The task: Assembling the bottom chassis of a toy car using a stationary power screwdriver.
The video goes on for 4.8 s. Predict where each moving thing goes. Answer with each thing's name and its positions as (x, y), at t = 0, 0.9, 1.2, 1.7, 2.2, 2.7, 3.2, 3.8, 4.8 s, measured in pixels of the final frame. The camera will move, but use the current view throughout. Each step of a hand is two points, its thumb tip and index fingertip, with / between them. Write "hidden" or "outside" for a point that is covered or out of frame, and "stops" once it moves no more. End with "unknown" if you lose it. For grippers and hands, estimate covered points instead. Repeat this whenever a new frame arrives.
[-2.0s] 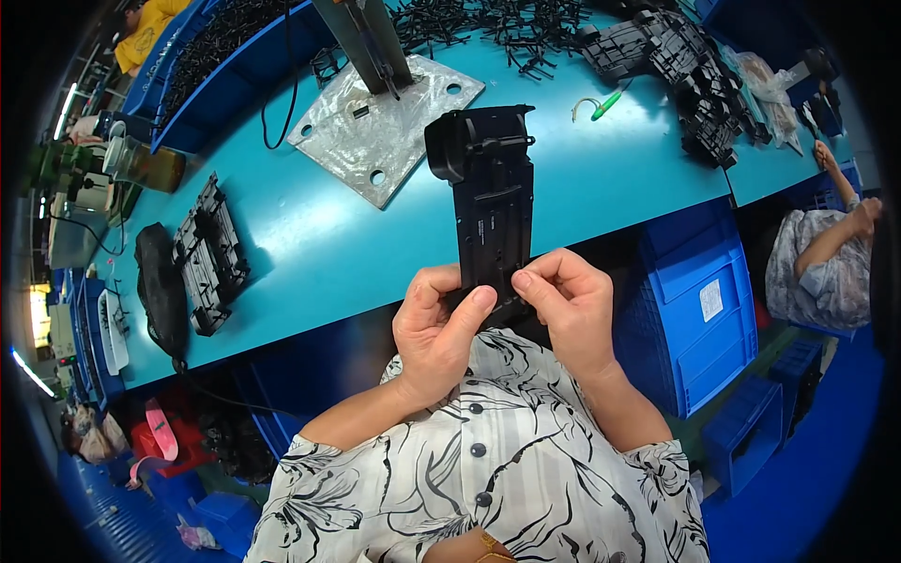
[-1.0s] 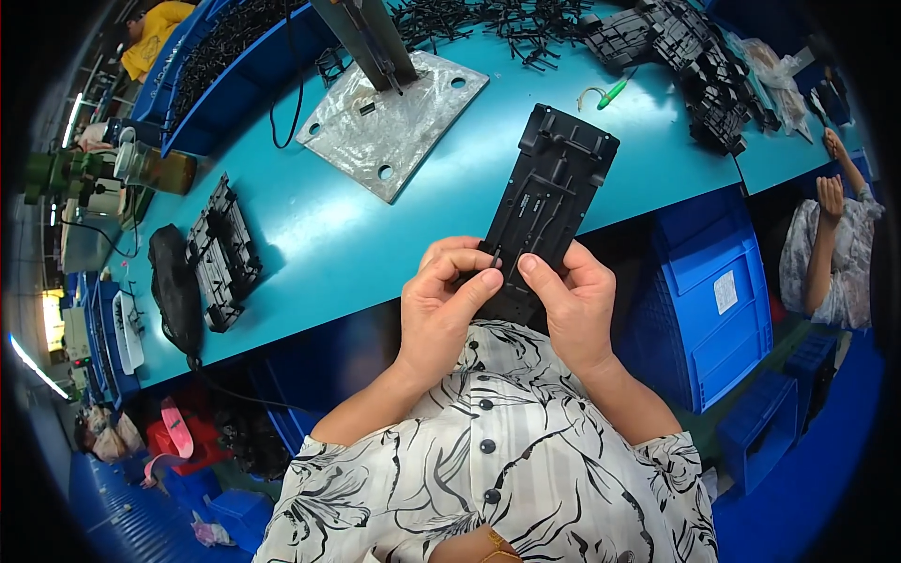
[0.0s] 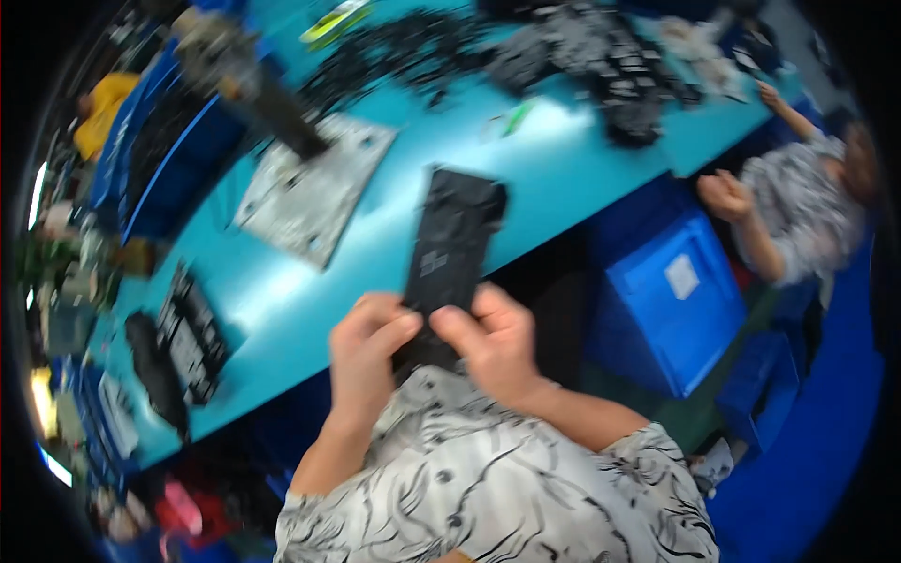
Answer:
black plastic toy car chassis: (448, 265) (435, 260) (434, 263) (453, 245) (447, 249) (481, 238) (479, 248) (479, 245) (458, 226)
left hand: (409, 322)/(404, 331) (394, 301)/(397, 291) (397, 304)/(397, 299) (407, 287)/(400, 285) (409, 293)/(407, 299) (430, 296)/(431, 301) (430, 299)/(430, 306) (428, 294)/(425, 300) (464, 327)/(427, 262)
right hand: (443, 317)/(437, 307) (423, 302)/(419, 287) (425, 303)/(421, 289) (442, 293)/(442, 268) (441, 294)/(443, 277) (468, 288)/(464, 270) (464, 293)/(459, 279) (462, 290)/(458, 279) (461, 255)/(447, 269)

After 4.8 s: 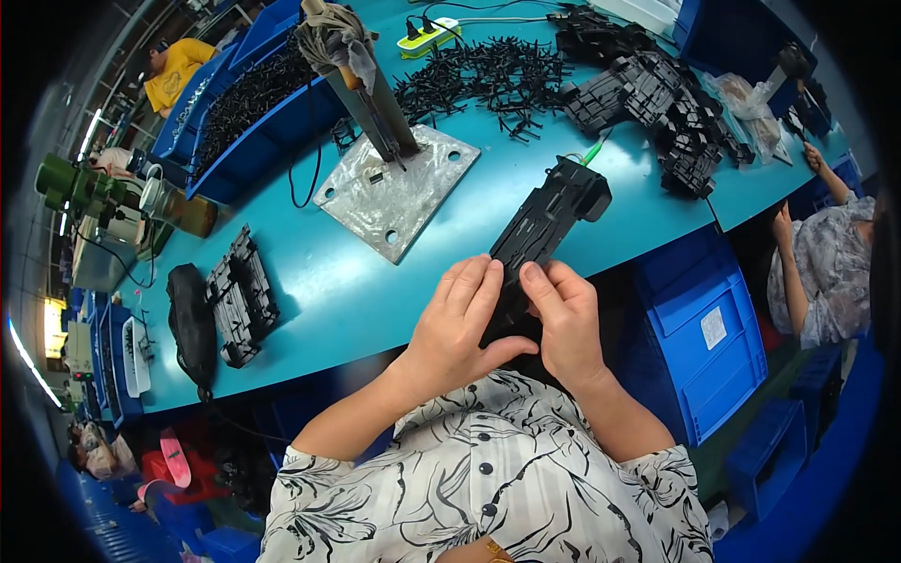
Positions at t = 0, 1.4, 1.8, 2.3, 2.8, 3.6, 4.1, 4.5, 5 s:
black plastic toy car chassis: (532, 243) (472, 201) (457, 188) (452, 175) (446, 170) stops
left hand: (520, 335)/(501, 269) (410, 214)/(437, 218) (396, 195)/(426, 200) (382, 177)/(414, 182) unknown
right hand: (530, 269)/(515, 280) (476, 224)/(465, 229) (464, 209)/(452, 214) (452, 196)/(440, 200) (449, 192)/(437, 195) (441, 193)/(432, 198) (439, 194)/(430, 197) unknown

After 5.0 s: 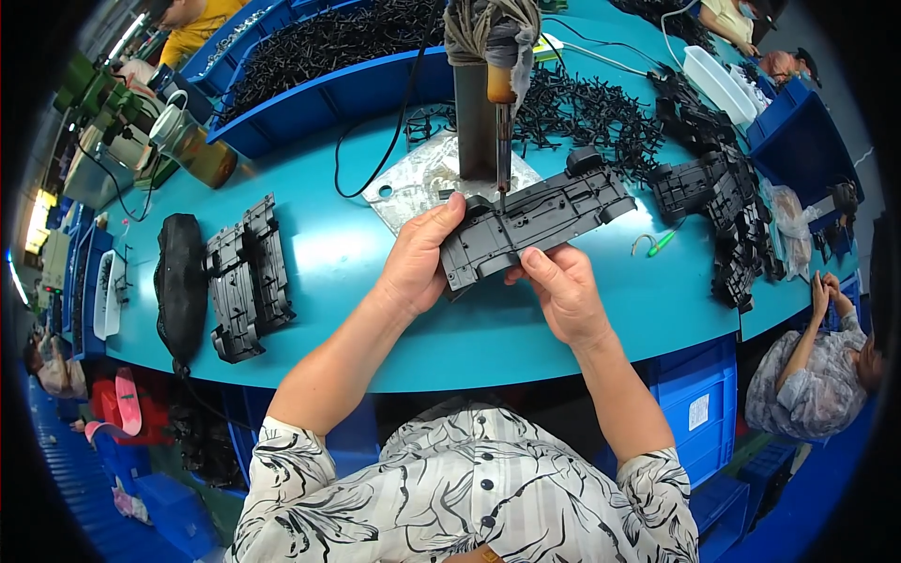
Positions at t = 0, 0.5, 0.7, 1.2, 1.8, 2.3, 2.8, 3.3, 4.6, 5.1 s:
black plastic toy car chassis: (535, 221) (530, 215) (529, 211) (527, 212) (527, 212) (528, 212) (525, 212) (525, 209) (520, 197) (520, 198)
left hand: (455, 193)/(486, 205) (450, 186)/(480, 200) (448, 184)/(480, 199) (446, 182)/(480, 196) (445, 182)/(480, 196) (446, 181)/(478, 196) (446, 178)/(479, 196) stops
right hand: (531, 249)/(510, 252) (525, 242)/(514, 240) (523, 236)/(510, 234) stops

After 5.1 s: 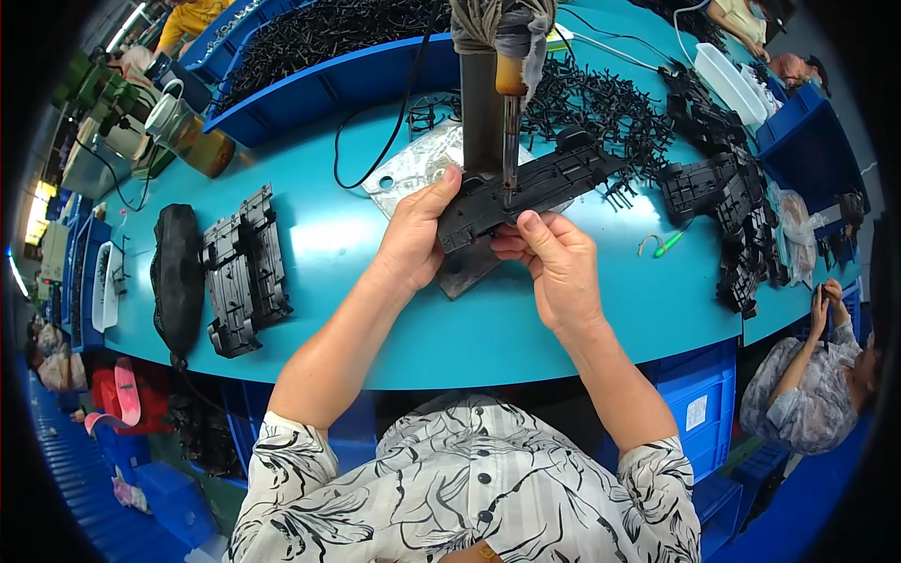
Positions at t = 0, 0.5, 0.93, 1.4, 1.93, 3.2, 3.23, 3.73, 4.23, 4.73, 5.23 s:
black plastic toy car chassis: (527, 193) (526, 192) (526, 191) (540, 239) (601, 322) (521, 417) (521, 417) (520, 422) (523, 416) (520, 418) (517, 407)
left hand: (447, 165)/(481, 184) (448, 164)/(482, 185) (447, 164)/(481, 185) (476, 207)/(494, 225) (507, 283)/(514, 251) (517, 381)/(516, 372) (517, 380)/(515, 373) (515, 382)/(507, 378) (513, 401)/(500, 364) (502, 399)/(504, 385) (521, 383)/(517, 359)

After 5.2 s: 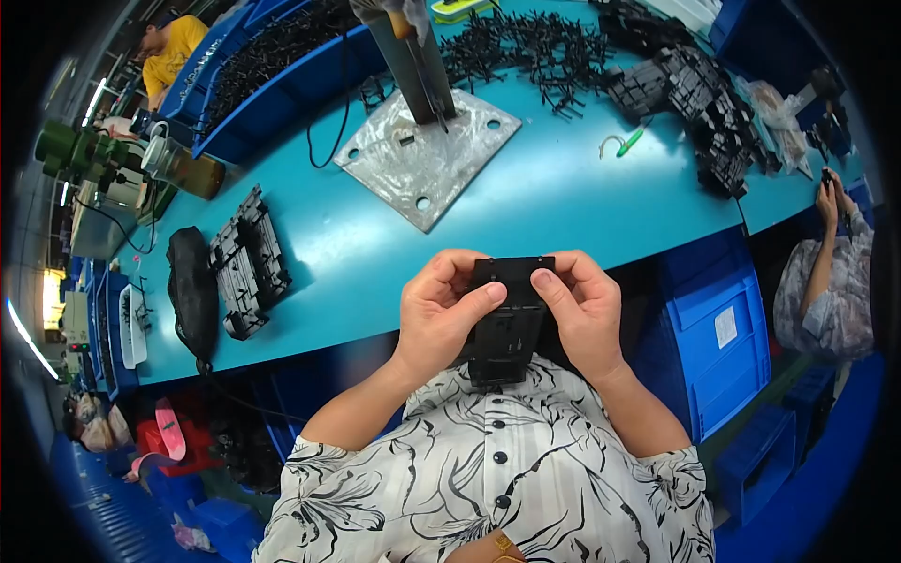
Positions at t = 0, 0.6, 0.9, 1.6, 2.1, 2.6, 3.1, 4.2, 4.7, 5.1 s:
black plastic toy car chassis: (507, 318) (529, 261) (523, 283) (496, 249) (476, 227) stops
left hand: (503, 291)/(492, 267) (502, 251)/(500, 224) (485, 225)/(500, 222) (453, 170)/(478, 178) (430, 146)/(463, 155) (425, 138)/(462, 147) stops
right hand: (538, 277)/(540, 266) (525, 275)/(533, 231) (554, 231)/(526, 229) (525, 182)/(515, 185) (509, 152)/(503, 164) (505, 141)/(499, 153) (503, 140)/(498, 152) (502, 136)/(500, 152) (506, 142)/(500, 155) (514, 144)/(500, 156)

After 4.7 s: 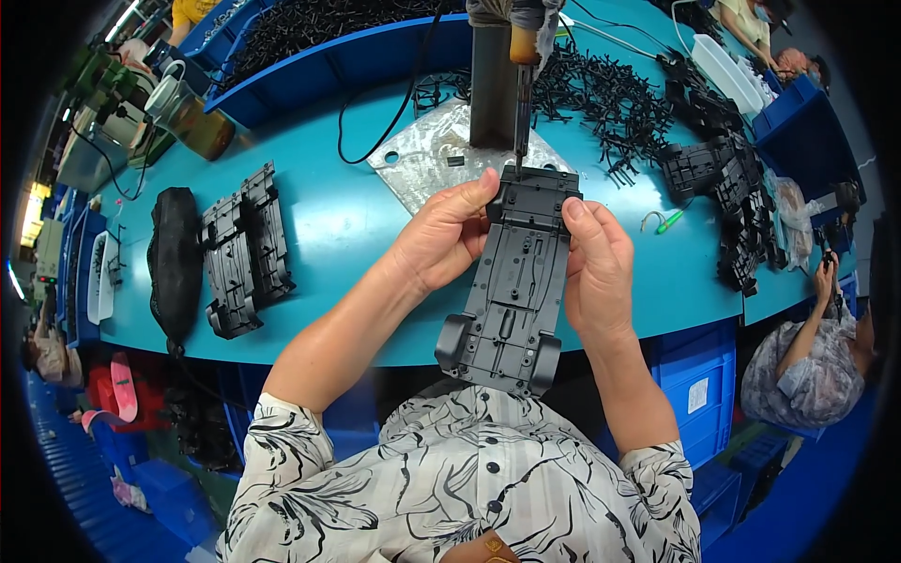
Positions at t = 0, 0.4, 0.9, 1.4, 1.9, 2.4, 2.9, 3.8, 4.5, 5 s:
black plastic toy car chassis: (517, 276) (520, 276) (500, 273) (500, 275) (501, 275) (504, 276) (507, 275) (502, 272) (503, 282) (510, 316)
left hand: (488, 166)/(520, 188) (488, 166)/(518, 187) (459, 178)/(476, 196) (459, 175)/(480, 190) (455, 174)/(479, 187) (453, 170)/(483, 186) (452, 166)/(483, 185) (455, 167)/(485, 186) (472, 192)/(477, 210) (529, 240)/(525, 253)
right hand: (576, 205)/(561, 213) (578, 206)/(558, 211) (543, 205)/(525, 207) (547, 202)/(532, 210) (545, 197)/(532, 211) (554, 196)/(528, 204) (555, 193)/(520, 201) (550, 194)/(531, 208) (548, 216)/(532, 216) (566, 256)/(562, 263)

